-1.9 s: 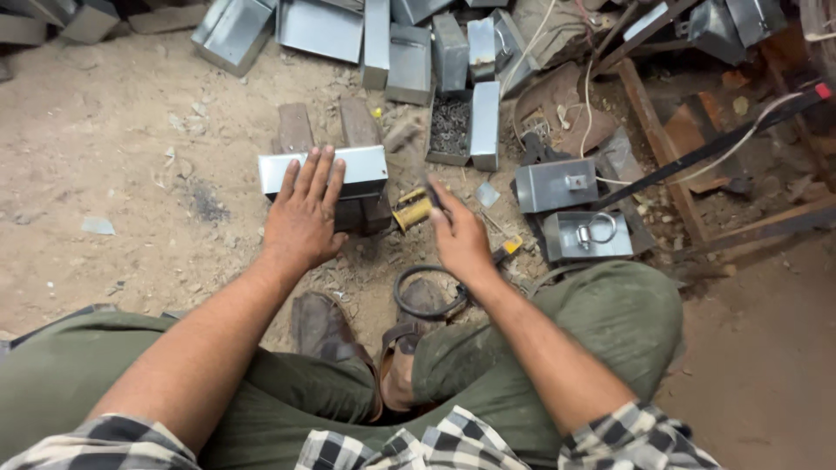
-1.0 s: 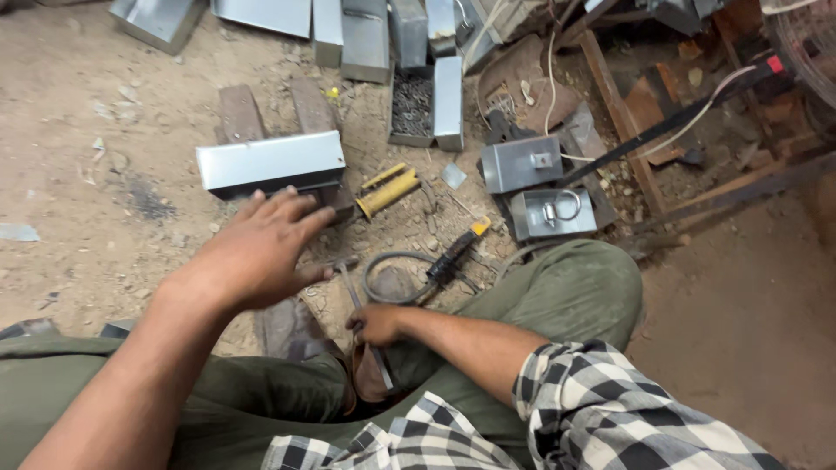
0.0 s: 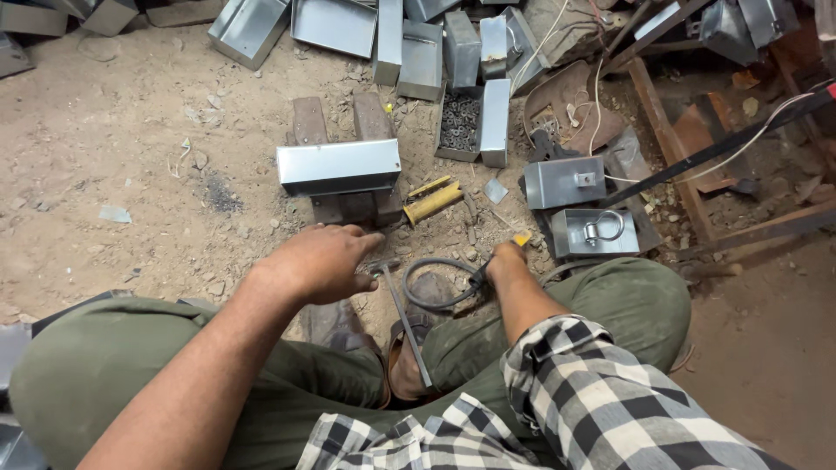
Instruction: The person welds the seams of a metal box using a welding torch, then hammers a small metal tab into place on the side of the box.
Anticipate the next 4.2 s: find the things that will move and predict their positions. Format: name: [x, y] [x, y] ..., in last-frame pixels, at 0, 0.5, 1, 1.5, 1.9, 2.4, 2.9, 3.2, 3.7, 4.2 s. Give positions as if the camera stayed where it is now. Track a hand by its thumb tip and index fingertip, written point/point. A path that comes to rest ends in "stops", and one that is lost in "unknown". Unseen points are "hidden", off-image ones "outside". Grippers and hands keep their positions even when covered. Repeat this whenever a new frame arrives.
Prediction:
yellow and black welding electrode holder: [499, 262] [538, 204] [552, 142] [486, 143] [467, 139] [463, 153] [461, 147] [460, 147] [470, 156] [472, 132]
left hand: [373, 288]/[379, 236] [392, 303]/[398, 253] [381, 235]/[366, 174] [364, 228]/[358, 162] [365, 230]/[358, 167] [358, 226]/[360, 164] [355, 229]/[357, 167] [356, 230]/[357, 169] [359, 226]/[359, 170] [413, 259]/[391, 249]
right hand: [494, 238]/[495, 246] [529, 194]/[530, 199] [528, 159]/[552, 148] [447, 212]/[468, 202] [432, 217]/[453, 204] [437, 218]/[454, 207] [431, 220]/[453, 206] [431, 220]/[451, 205] [452, 218]/[462, 207] [435, 206]/[457, 196]

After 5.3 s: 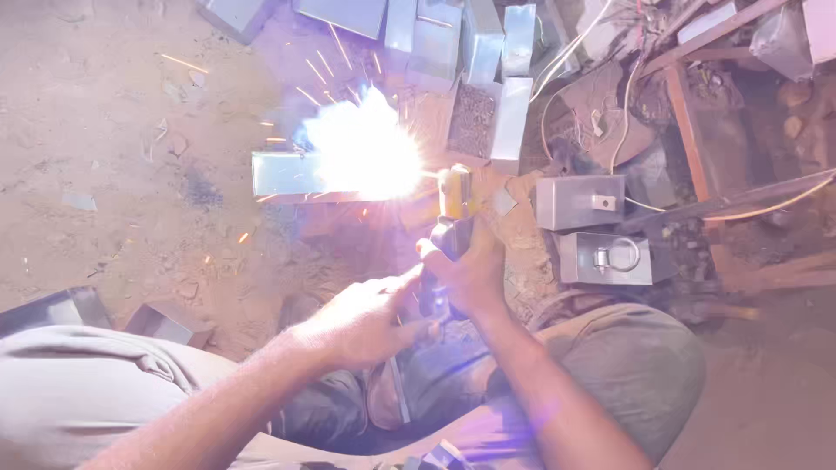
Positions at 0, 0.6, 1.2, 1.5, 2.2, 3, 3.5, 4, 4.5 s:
rectangular sheet-metal box: [321, 175] [321, 175] [321, 175] [321, 175] [321, 175] [321, 175] [321, 175] [319, 180] [311, 225]
yellow and black welding electrode holder: [453, 223] [456, 213] [453, 215] [455, 215] [456, 216] [464, 216] [476, 210] [497, 222] [487, 223]
left hand: [433, 332]/[420, 265] [430, 330]/[410, 273] [429, 332]/[405, 288] [430, 328]/[411, 279] [428, 328]/[404, 290] [428, 325]/[411, 259] [343, 202]/[354, 215] [307, 172]/[316, 177] [314, 183]/[316, 186]
right hand: [427, 247]/[449, 230] [417, 229]/[447, 214] [415, 234]/[442, 218] [418, 235]/[444, 216] [421, 229]/[444, 217] [430, 235]/[449, 212] [435, 216]/[461, 211] [477, 208]/[482, 211] [479, 210]/[481, 210]

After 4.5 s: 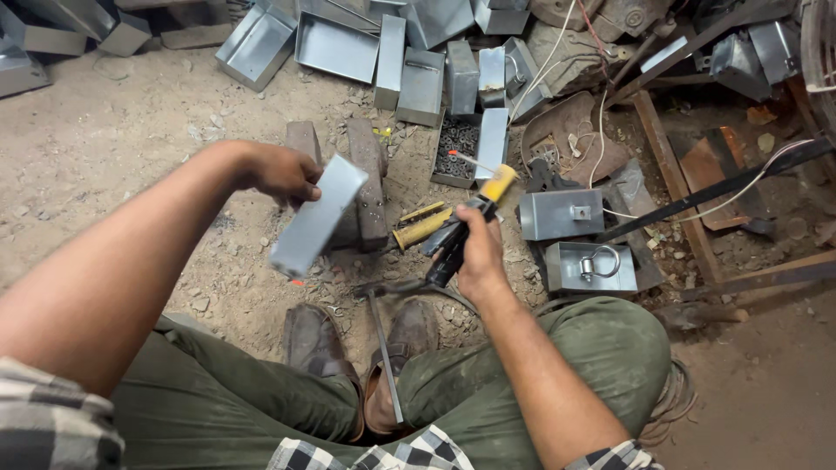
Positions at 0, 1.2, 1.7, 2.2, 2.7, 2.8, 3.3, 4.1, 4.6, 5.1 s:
rectangular sheet-metal box: [319, 217] [317, 162] stops
yellow and black welding electrode holder: [472, 221] [434, 207] [432, 208] [430, 209] [431, 210] [430, 210] [433, 210] [430, 218] stops
left hand: [322, 189]/[323, 194] [417, 270]/[401, 263] [414, 274]/[399, 272] [411, 274]/[396, 269] [413, 276]/[394, 274] [413, 276]/[395, 275] [413, 275]/[398, 269] [410, 285]/[388, 284] stops
right hand: [463, 209]/[466, 211] [402, 228]/[427, 216] [402, 233]/[425, 217] [400, 233]/[425, 217] [399, 234]/[422, 219] [399, 235]/[421, 219] [403, 236]/[422, 220] [401, 243]/[423, 229] [398, 243]/[422, 229] [403, 247]/[421, 222]

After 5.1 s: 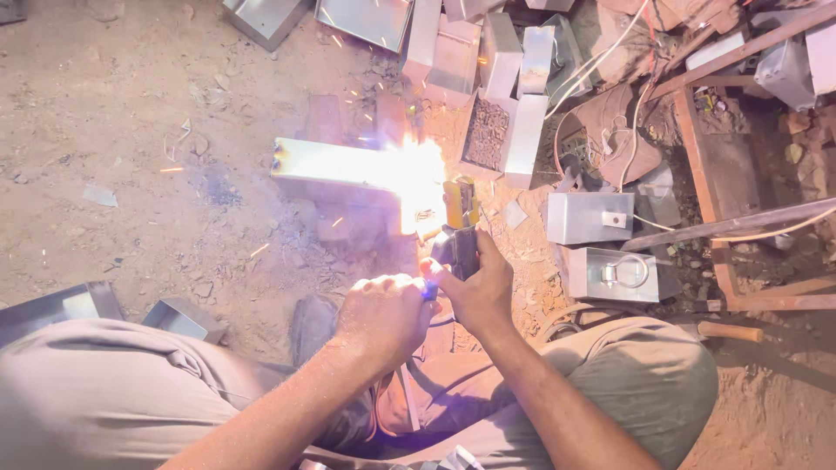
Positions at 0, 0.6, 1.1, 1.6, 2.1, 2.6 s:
rectangular sheet-metal box: [341, 172] [341, 172] [341, 172] [341, 172] [341, 172] [354, 188]
yellow and black welding electrode holder: [460, 235] [463, 238] [458, 243] [463, 240] [497, 226] [520, 229]
left hand: [436, 309]/[412, 304] [434, 313]/[413, 304] [434, 321]/[410, 310] [438, 316]/[421, 301] [438, 319]/[409, 309] [378, 230]/[364, 199]
right hand: [428, 265]/[447, 235] [432, 262]/[455, 247] [426, 269]/[450, 255] [436, 273]/[447, 238] [466, 244]/[480, 233] [484, 236]/[497, 231]

